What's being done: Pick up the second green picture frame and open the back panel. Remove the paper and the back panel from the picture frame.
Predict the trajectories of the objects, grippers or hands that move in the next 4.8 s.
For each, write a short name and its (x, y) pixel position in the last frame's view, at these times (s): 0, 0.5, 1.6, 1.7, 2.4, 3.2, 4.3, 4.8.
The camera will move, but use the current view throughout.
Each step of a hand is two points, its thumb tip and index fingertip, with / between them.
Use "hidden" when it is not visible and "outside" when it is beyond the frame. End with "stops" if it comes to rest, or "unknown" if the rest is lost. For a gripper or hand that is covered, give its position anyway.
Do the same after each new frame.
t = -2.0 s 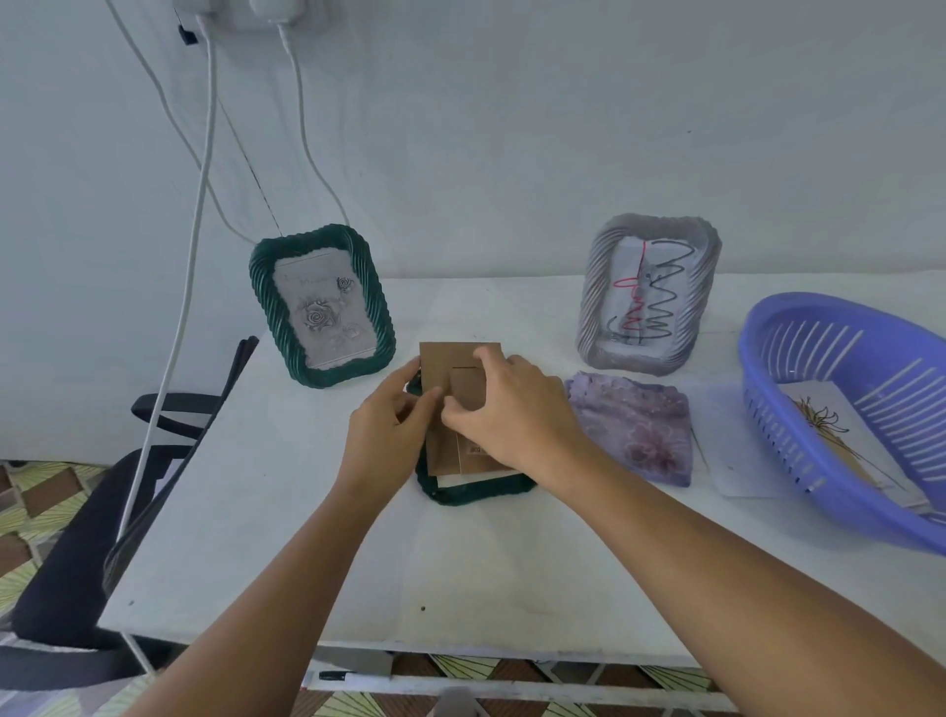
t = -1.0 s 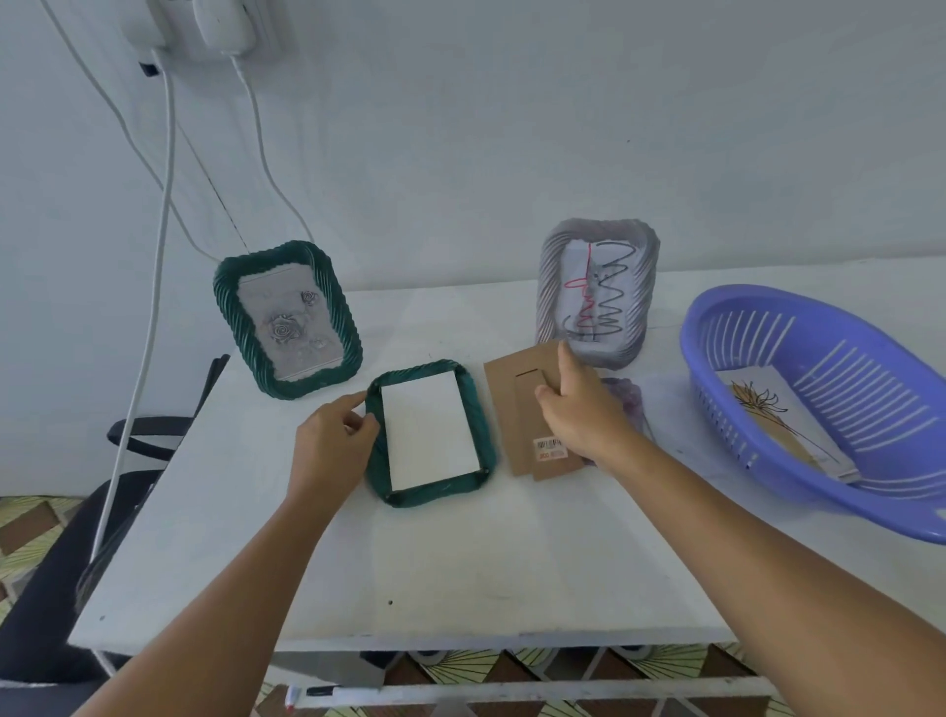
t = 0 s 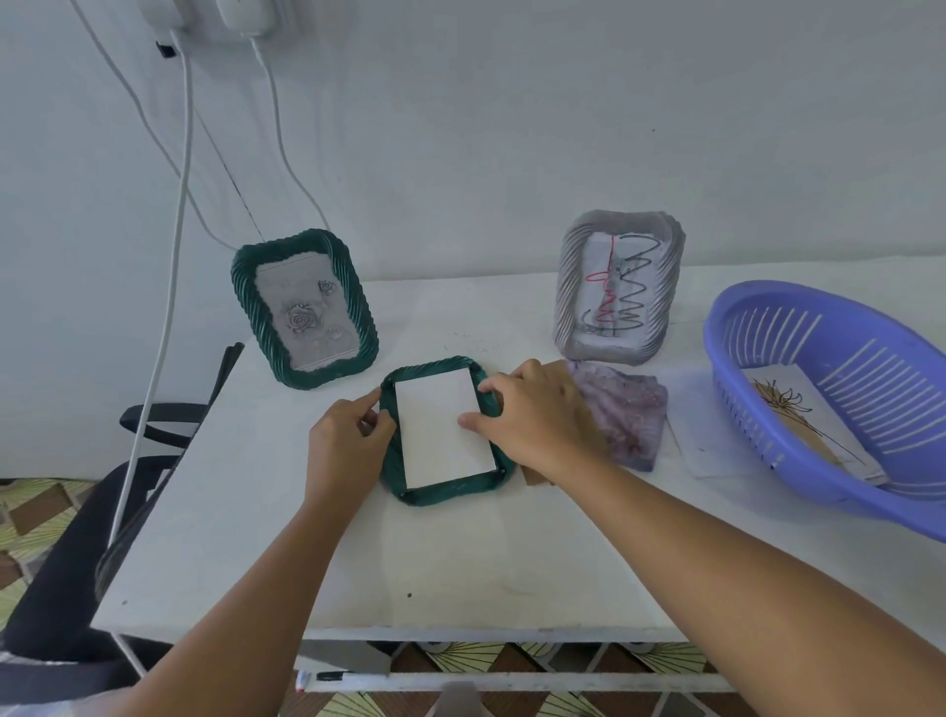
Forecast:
plain white paper: (445, 427) (445, 424) (587, 375) (613, 384) (710, 419) (704, 432) stops
paper with orange leaf print: (809, 421) (809, 421) (809, 421) (809, 421) (804, 419) (800, 417) (831, 292) (580, 307)
left hand: (380, 412)/(382, 384) (380, 413)/(381, 386) (535, 357)/(533, 363) (565, 363)/(559, 371) (681, 394)/(670, 401) (741, 336)/(694, 310) (751, 301)/(719, 314) (544, 299)/(560, 310)
right hand: (460, 410)/(480, 386) (466, 411)/(481, 400) (631, 337)/(638, 322) (676, 332)/(692, 309) (724, 357)/(753, 343) (787, 408)/(813, 375) (845, 303)/(849, 305) (579, 333)/(589, 317)

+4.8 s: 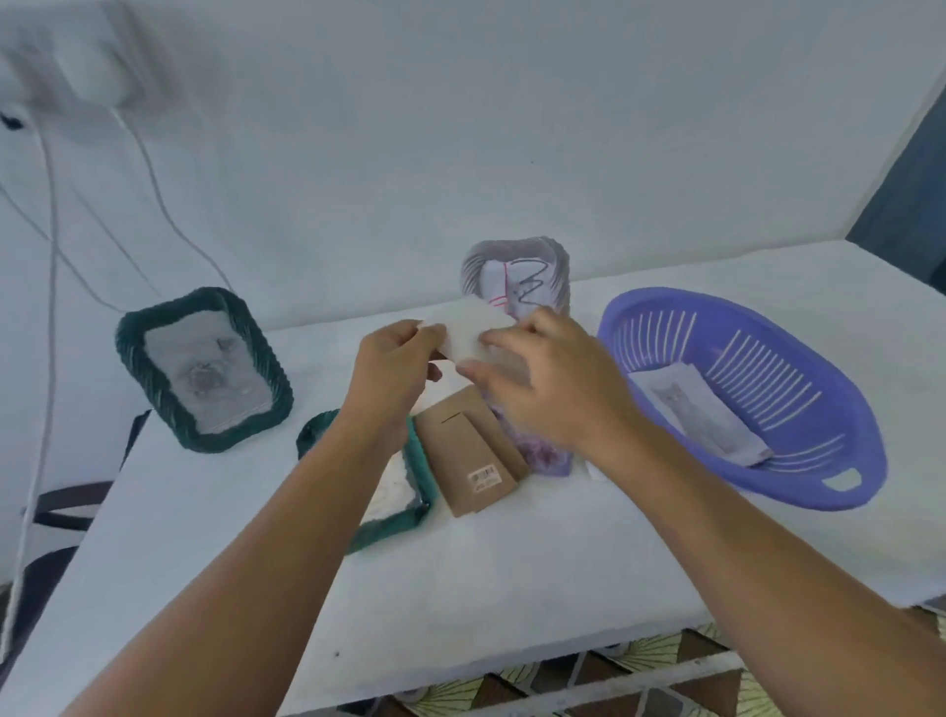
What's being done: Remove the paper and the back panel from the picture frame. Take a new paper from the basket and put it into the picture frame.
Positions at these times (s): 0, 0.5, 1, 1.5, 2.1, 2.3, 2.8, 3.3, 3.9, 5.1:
brown cardboard back panel: (469, 449) (469, 449) (469, 449) (469, 449) (469, 449) (469, 449) (454, 458) (432, 410) (334, 453) (353, 472)
paper with orange leaf print: (467, 337) (343, 459) (354, 461) (363, 470) (366, 469) (365, 468) (366, 469) (366, 469) (366, 469) hidden
left hand: (437, 332)/(453, 342) (310, 406)/(311, 426) (339, 448)/(310, 423) (343, 462)/(318, 440) (343, 460)/(320, 441) (318, 447)/(302, 431) (294, 461)/(301, 464) (291, 443)/(267, 420) (304, 438)/(306, 406) (327, 462)/(313, 437)
right hand: (468, 363)/(482, 344) (372, 425)/(376, 365) (378, 425)/(375, 381) (381, 435)/(377, 406) (384, 435)/(383, 422) (392, 422)/(395, 400) (432, 437)/(457, 406) (418, 383)/(440, 343) (345, 403)/(369, 364) (380, 456)/(392, 439)

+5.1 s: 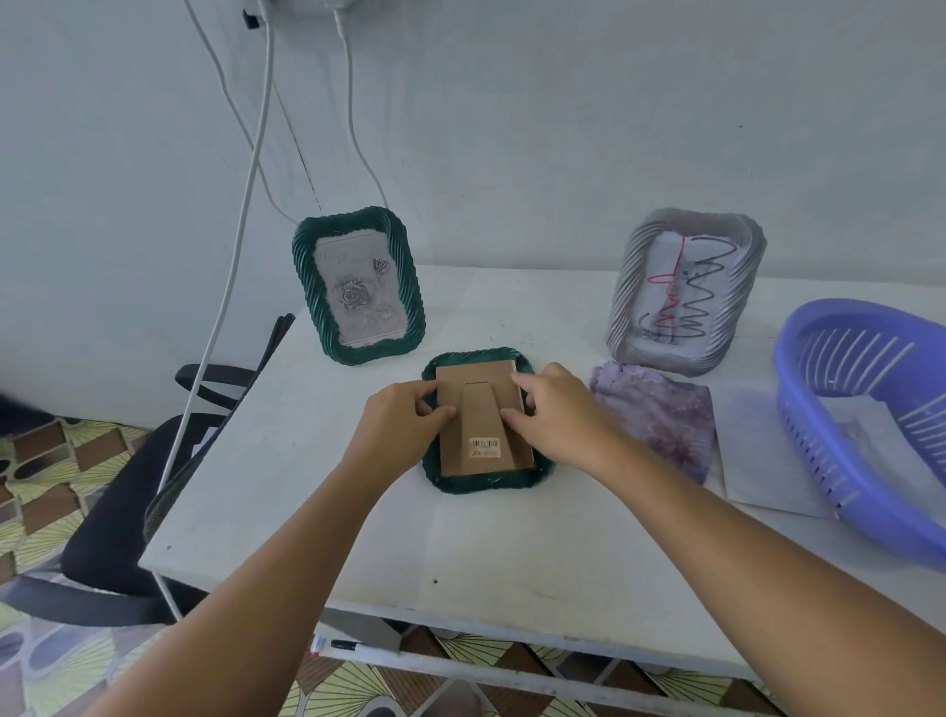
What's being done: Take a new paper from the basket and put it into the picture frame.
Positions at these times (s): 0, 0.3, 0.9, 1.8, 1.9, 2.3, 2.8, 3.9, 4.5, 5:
left hand: (451, 400)/(439, 373) (451, 401)/(439, 374) (443, 385)/(427, 366) (448, 384)/(430, 361) (446, 383)/(427, 361) (447, 384)/(427, 358) (447, 385)/(427, 358) (449, 382)/(434, 358) (442, 386)/(432, 361) (448, 482)/(448, 466)
right hand: (503, 409)/(514, 395) (505, 411)/(515, 395) (514, 375)/(525, 349) (509, 387)/(521, 354) (507, 387)/(520, 353) (507, 386)/(521, 355) (507, 388)/(521, 357) (510, 384)/(513, 357) (486, 398)/(489, 360) (474, 451)/(471, 404)

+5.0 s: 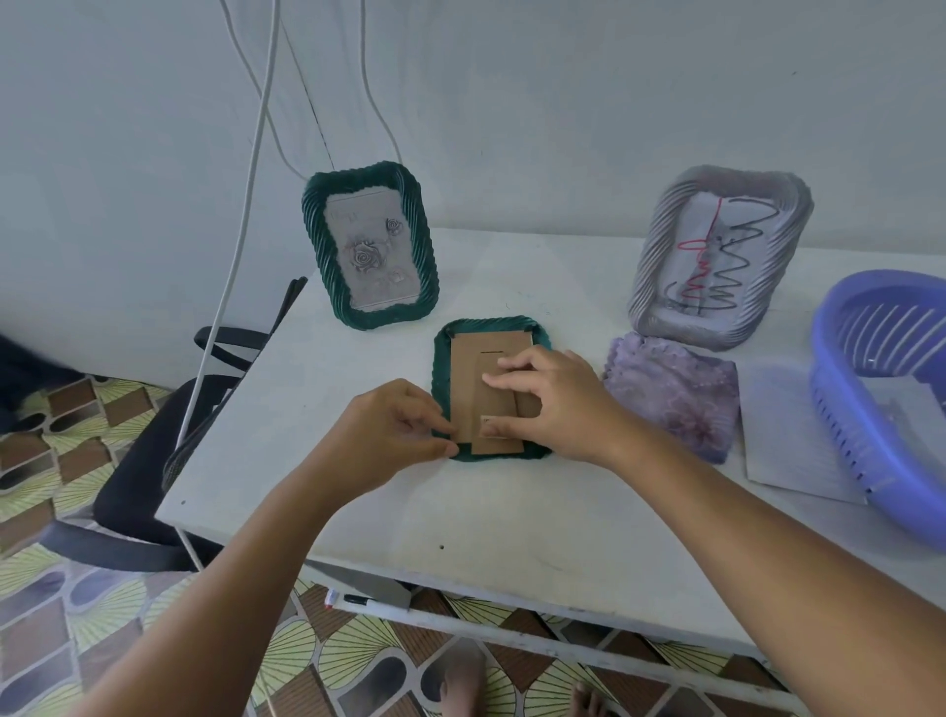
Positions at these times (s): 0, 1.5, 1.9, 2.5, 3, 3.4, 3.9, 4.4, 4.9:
green woven picture frame: (492, 389) (492, 389) (492, 389) (492, 389) (500, 388) (507, 363) (509, 326) (514, 332) (513, 357)
brown cardboard back panel: (492, 392) (495, 390) (496, 391) (499, 390) (499, 387) (506, 365) hidden hidden hidden
paper with orange leaf print: hidden hidden hidden hidden hidden hidden (521, 327) (517, 324) (517, 351)
left hand: (457, 450)/(458, 435) (484, 395)/(482, 359) (485, 397)/(478, 359) (487, 398)/(481, 357) (442, 367)/(430, 334) (450, 348)/(448, 328) (502, 263)/(513, 286) (465, 320)/(437, 256) (471, 341)/(448, 291)
right hand: (485, 420)/(484, 372) (497, 419)/(494, 365) (534, 441)/(522, 393) (532, 436)/(525, 407) (549, 372)/(561, 334) (560, 342)/(564, 297) (531, 293)/(524, 259) (546, 329)/(579, 275) (538, 344)/(575, 287)

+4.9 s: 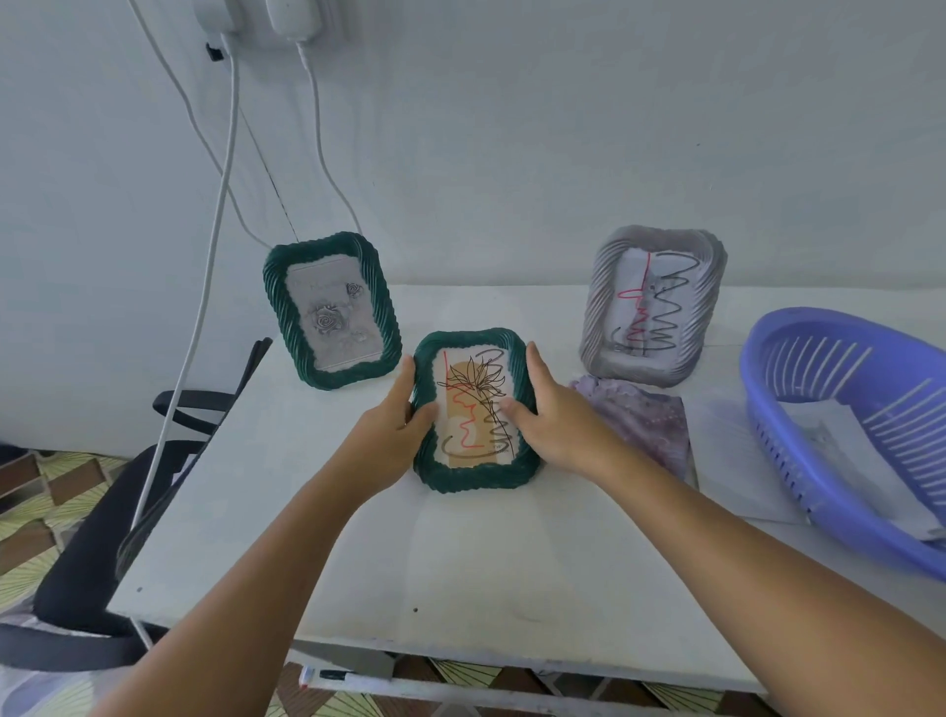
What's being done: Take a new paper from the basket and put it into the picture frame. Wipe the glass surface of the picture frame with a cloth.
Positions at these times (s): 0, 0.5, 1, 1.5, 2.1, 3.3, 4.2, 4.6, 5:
green woven picture frame: (475, 409) (473, 432) stops
paper with orange leaf print: (475, 407) (469, 427) (462, 440) stops
purple cloth: (639, 424) (639, 424) (657, 433) (608, 415) (476, 411) (478, 410) (461, 401) stops
left hand: (433, 397)/(409, 349) (435, 418)/(417, 387) (438, 419)/(424, 382) (440, 421)/(410, 372) (425, 427)/(421, 385) (432, 432)/(424, 386) (436, 444)/(424, 386) stops
right hand: (498, 395)/(528, 338) (497, 414)/(517, 369) (558, 411)/(574, 389) (570, 402)/(567, 403) (471, 402)/(466, 398) (479, 399)/(476, 395) (460, 389)/(456, 389) (458, 391)/(451, 391) (453, 390)/(446, 394)

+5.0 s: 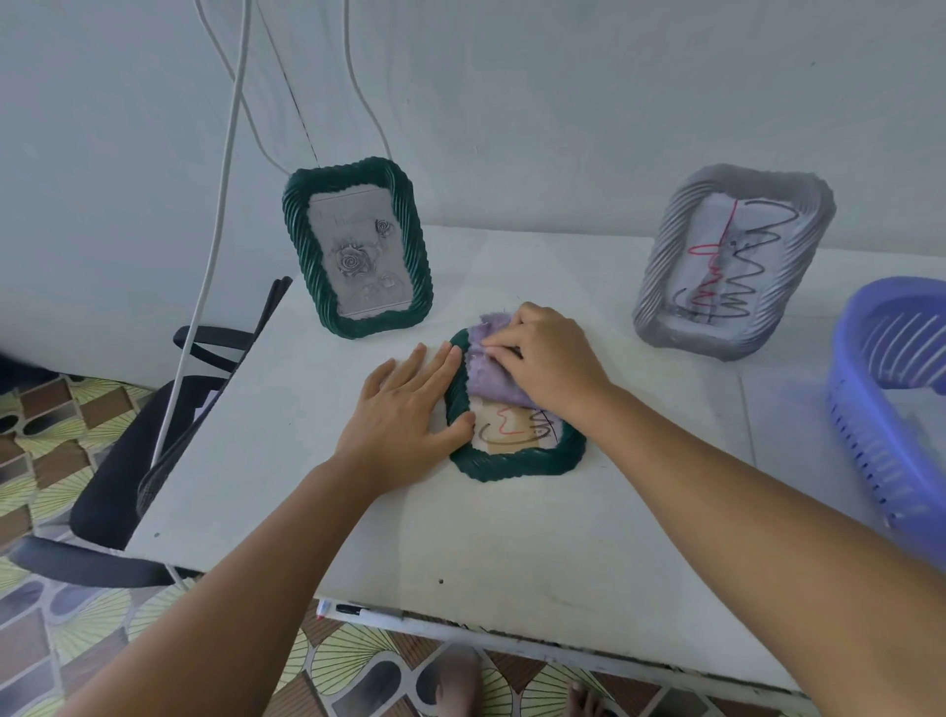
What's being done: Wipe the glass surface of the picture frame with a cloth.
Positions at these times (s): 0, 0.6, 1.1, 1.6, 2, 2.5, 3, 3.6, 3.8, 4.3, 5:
purple cloth: (498, 362) (502, 382) (515, 381) (528, 371) (536, 376) (532, 368) (524, 367) (509, 386) (536, 375) (521, 381) (542, 398)
right hand: (489, 348)/(480, 351) (495, 372)/(487, 370) (507, 365)/(497, 366) (523, 360)/(519, 355) (535, 361)/(531, 360) (533, 350)/(531, 348) (527, 345)/(526, 346) (507, 364)/(501, 365) (538, 358)/(531, 356) (515, 365)/(506, 368) (535, 383)/(525, 379)

